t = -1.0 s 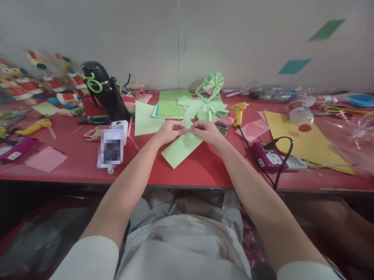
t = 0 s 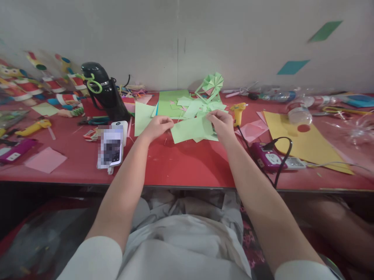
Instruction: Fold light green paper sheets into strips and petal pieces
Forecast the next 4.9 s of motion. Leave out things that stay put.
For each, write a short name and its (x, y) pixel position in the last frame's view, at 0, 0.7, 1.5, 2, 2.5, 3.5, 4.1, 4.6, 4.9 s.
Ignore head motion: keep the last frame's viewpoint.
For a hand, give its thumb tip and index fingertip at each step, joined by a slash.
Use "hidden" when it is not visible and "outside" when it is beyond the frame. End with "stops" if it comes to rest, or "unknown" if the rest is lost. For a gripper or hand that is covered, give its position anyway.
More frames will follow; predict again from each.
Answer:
light green paper strip: (191, 129) (196, 148) (183, 120) (185, 132) (188, 134) stops
left hand: (175, 125)/(174, 128) (188, 133)/(188, 134) (166, 114)/(165, 115) (185, 126)/(182, 125) (185, 128)/(183, 122) (181, 119)/(183, 122) (185, 126)/(183, 123) (185, 127)/(185, 126) (186, 128)/(184, 128)
right hand: (207, 116)/(208, 118) (190, 135)/(190, 139) (197, 118)/(198, 119) (191, 129)/(192, 124) (194, 124)/(190, 122) (197, 127)/(189, 124) (189, 129)/(188, 124) (189, 129)/(190, 124) (189, 130)/(190, 127)

